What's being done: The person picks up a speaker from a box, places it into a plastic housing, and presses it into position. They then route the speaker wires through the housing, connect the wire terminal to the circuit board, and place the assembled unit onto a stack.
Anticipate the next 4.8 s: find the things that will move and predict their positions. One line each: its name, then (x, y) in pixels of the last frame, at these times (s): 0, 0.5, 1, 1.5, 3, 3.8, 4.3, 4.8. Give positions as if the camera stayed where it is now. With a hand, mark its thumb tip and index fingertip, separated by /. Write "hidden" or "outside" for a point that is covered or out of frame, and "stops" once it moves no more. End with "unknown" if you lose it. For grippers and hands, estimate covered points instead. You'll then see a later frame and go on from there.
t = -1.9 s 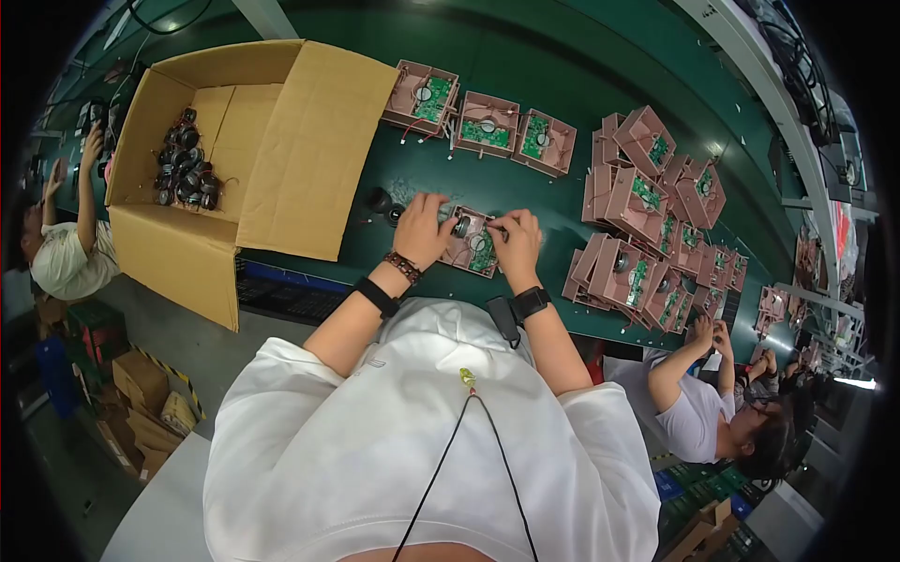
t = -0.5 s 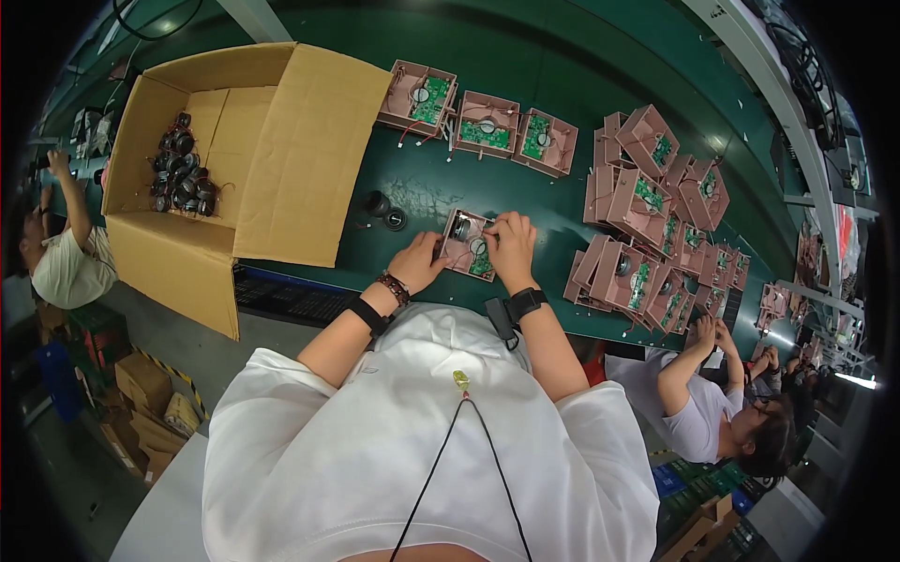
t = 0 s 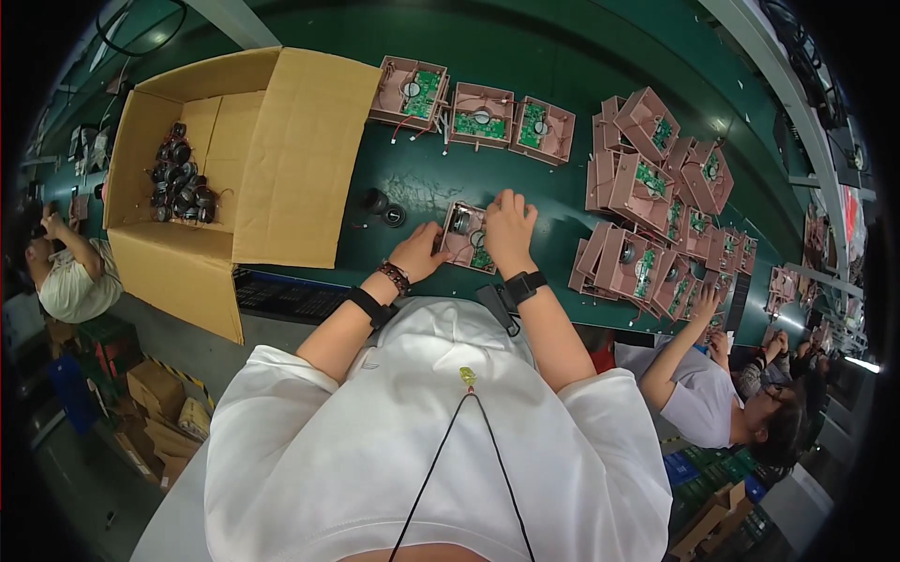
left hand: (449, 255)/(437, 236) (448, 256)/(436, 237) (448, 257)/(437, 237) (449, 257)/(438, 237) (470, 220)/(465, 218) (456, 210)/(452, 205) (447, 244)/(446, 231) (444, 249)/(447, 232)

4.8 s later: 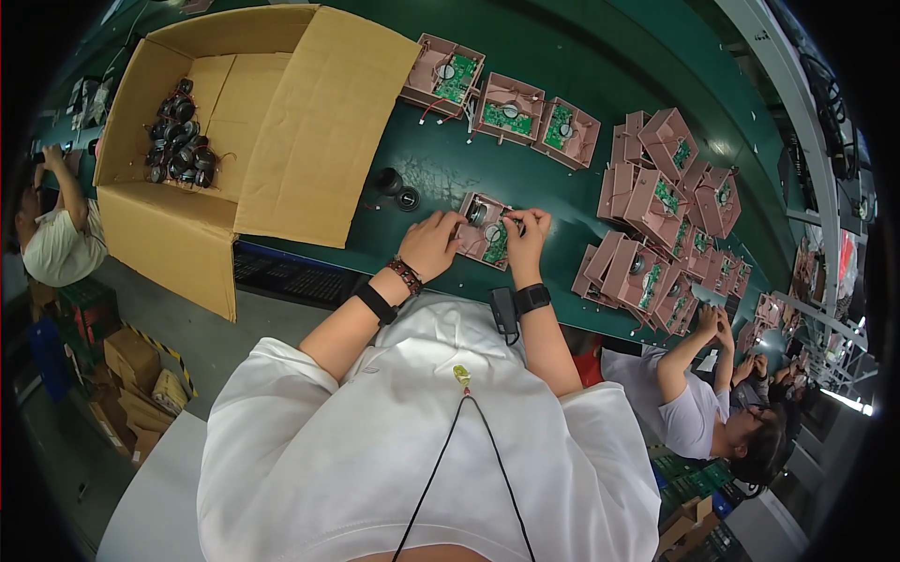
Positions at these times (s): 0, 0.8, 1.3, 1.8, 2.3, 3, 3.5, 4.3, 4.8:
pink plastic housing with circuit board: (485, 232) (482, 232) (482, 232) (480, 230) (588, 230) (685, 242) (691, 246) (706, 256) (706, 256)
pink plastic housing with circuit board: (568, 133) (568, 133) (568, 133) (568, 133) (568, 133) (568, 133) (568, 133) (508, 239) (503, 247)
round black speaker with wires: (408, 200) (408, 200) (408, 200) (408, 200) (408, 200) (408, 200) (400, 192) (430, 206) (477, 204)
left hand: (454, 240)/(459, 222) (452, 241)/(460, 221) (453, 241)/(461, 222) (454, 234)/(450, 212) (573, 251)/(572, 227) (449, 246)/(448, 224) (410, 210)/(401, 189) (441, 218)/(432, 195) (453, 181)/(488, 190)
right hand: (503, 220)/(510, 216) (505, 223)/(510, 221) (503, 226)/(505, 223) (499, 221)/(503, 210) (637, 244)/(652, 222) (709, 248)/(705, 247) (687, 239)/(700, 207) (519, 259)/(525, 247) (521, 249)/(523, 232)

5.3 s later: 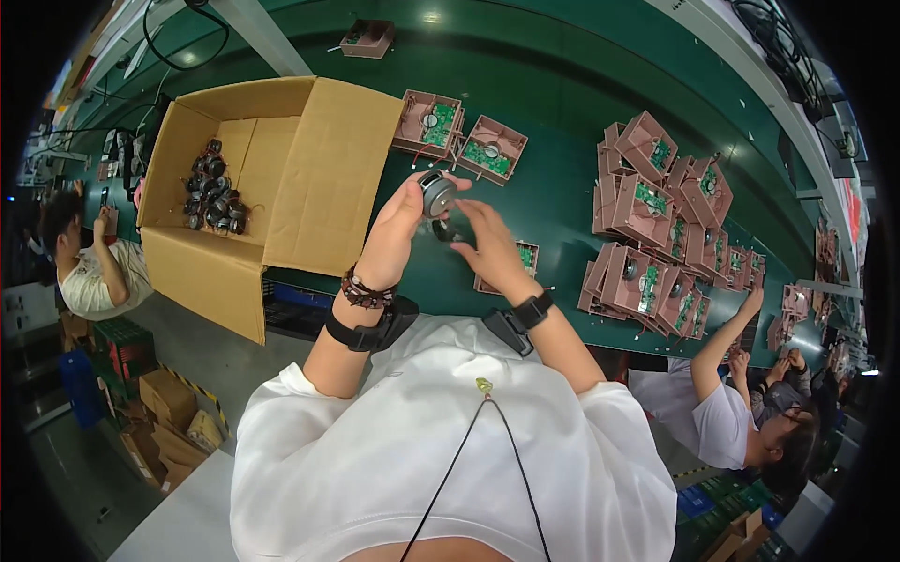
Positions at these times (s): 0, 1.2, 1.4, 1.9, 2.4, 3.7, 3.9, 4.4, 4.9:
pink plastic housing with circuit board: (367, 38) (367, 38) (367, 38) (367, 38) (367, 38) (502, 142) stops
round black speaker with wires: (437, 194) (456, 257) (478, 282) (509, 284) (539, 306) (542, 273) (517, 262) (499, 260) (495, 257)
left hand: (410, 175)/(454, 181) (454, 264)/(456, 221) (480, 309)/(489, 266) (497, 298)/(500, 260) (547, 138)/(546, 122) (496, 185)/(503, 174) (475, 250)/(470, 230) (482, 278)/(470, 247) (482, 283)/(473, 250)
right hand: (460, 238)/(463, 205) (480, 272)/(457, 258) (493, 286)/(469, 266) (512, 298)/(507, 270) (536, 311)/(535, 297) (533, 285)/(542, 262) (510, 276)/(523, 251) (501, 276)/(507, 250) (493, 273)/(500, 246)

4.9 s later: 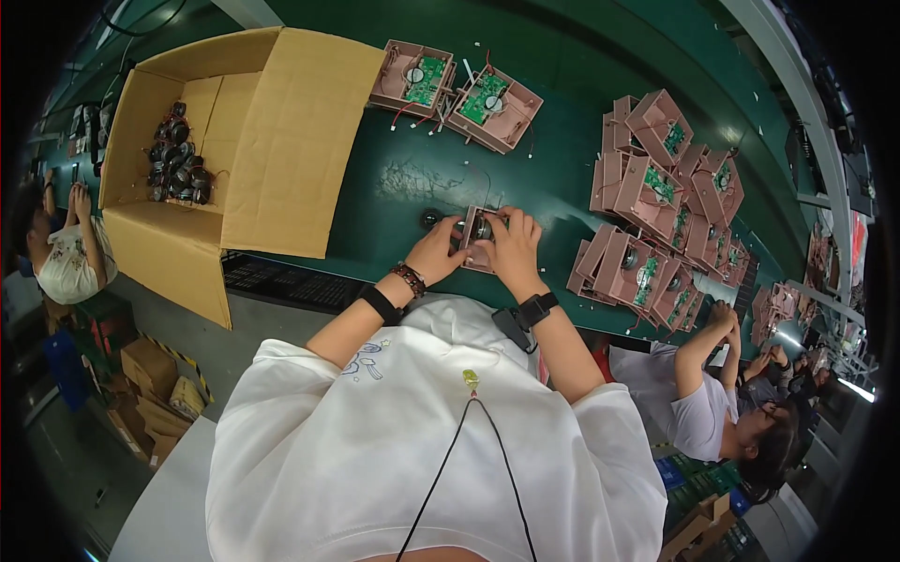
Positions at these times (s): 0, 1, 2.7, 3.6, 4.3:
round black speaker with wires: (482, 229) (466, 219) hidden (479, 224) (479, 224)
left hand: (466, 254)/(458, 218) (470, 227)/(465, 210) (494, 214)/(489, 215) (460, 230)/(457, 220) (459, 250)/(453, 238)
right hand: (479, 245)/(488, 216) (482, 230)/(485, 219) (509, 219)/(512, 209) (514, 226)/(519, 223) (511, 229)/(513, 225)

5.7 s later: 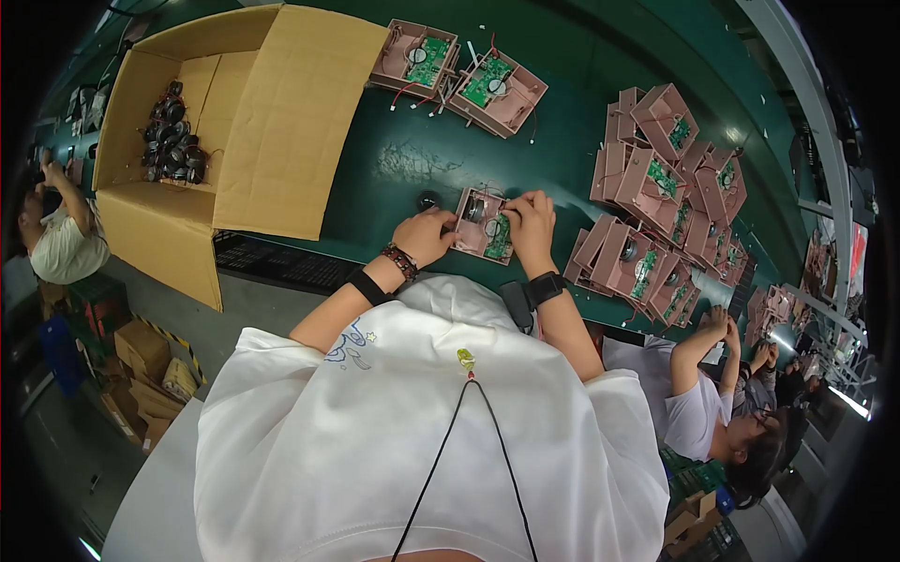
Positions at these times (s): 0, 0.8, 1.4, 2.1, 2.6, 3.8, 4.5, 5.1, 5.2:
pink plastic housing with circuit board: (485, 226) (485, 226) (485, 223) (528, 208) (702, 314) hidden (696, 309) stops
pink plastic housing with circuit board: (499, 93) (499, 93) (499, 93) (499, 93) (499, 93) (499, 93) (506, 86) (489, 232) (489, 235)
round black speaker with wires: (477, 208) (477, 208) (477, 208) (524, 196) (717, 309) hidden hidden hidden hidden
round black speaker with wires: (429, 201) (429, 201) (429, 201) (429, 201) (429, 201) (413, 200) (417, 218) (445, 216) (455, 228)
left hand: (456, 236)/(453, 223) (457, 236)/(454, 223) (454, 234)/(451, 222) (495, 233)/(497, 203) (576, 307)/(592, 289) (417, 186)/(413, 181) (413, 197)/(423, 197) (431, 184)/(452, 203) (445, 194)/(466, 209)
right hand: (506, 212)/(510, 208) (509, 211)/(510, 203) (511, 206)/(513, 193) (575, 237)/(588, 221) (729, 334)/(731, 333) (690, 278)/(696, 266) (524, 106)/(522, 115) (494, 204)/(488, 199) (491, 204)/(482, 198)

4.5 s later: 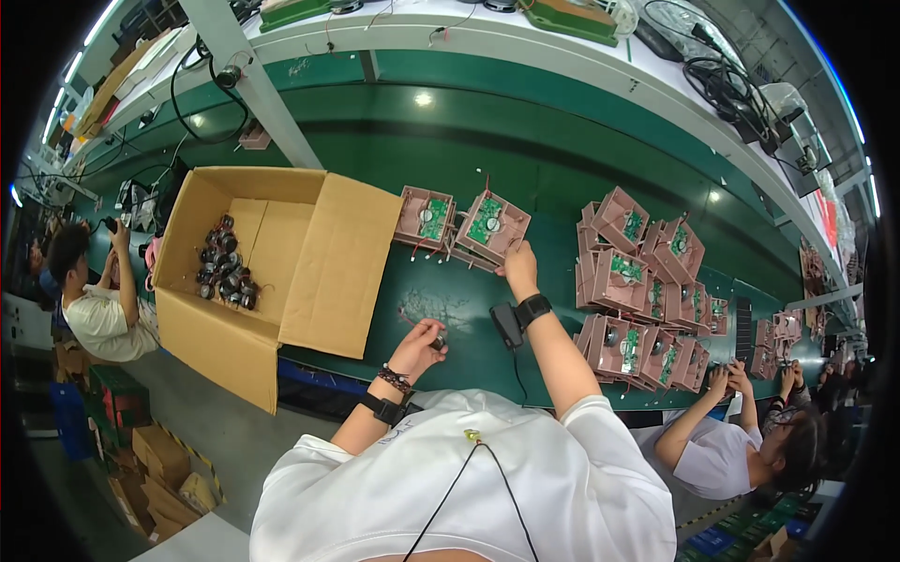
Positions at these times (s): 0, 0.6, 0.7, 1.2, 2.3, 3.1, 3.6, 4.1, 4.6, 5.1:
pink plastic housing with circuit board: (494, 228) (497, 350) (498, 352) (495, 350) (495, 350) (495, 350) (495, 350) (496, 356) (499, 362) (493, 353)
round black speaker with wires: (437, 341) (458, 335) (467, 343) (487, 350) (503, 351) outside hidden hidden hidden hidden
left hand: (433, 326)/(441, 326) (446, 312)/(463, 326) (457, 319)/(474, 329) (480, 322)/(492, 303) (482, 306)/(500, 318) (434, 328)/(439, 318) (443, 344)/(444, 336) (458, 359)/(457, 353) (238, 207)/(235, 202) (245, 278)/(215, 293)
right hand: (510, 241)/(510, 249) (499, 327)/(493, 324) (496, 327)/(488, 324) (484, 368)/(485, 336) (507, 365)/(506, 339) outside (495, 4)/outside (512, 377)/(514, 357) (519, 350)/(522, 338) (515, 344)/(520, 335)

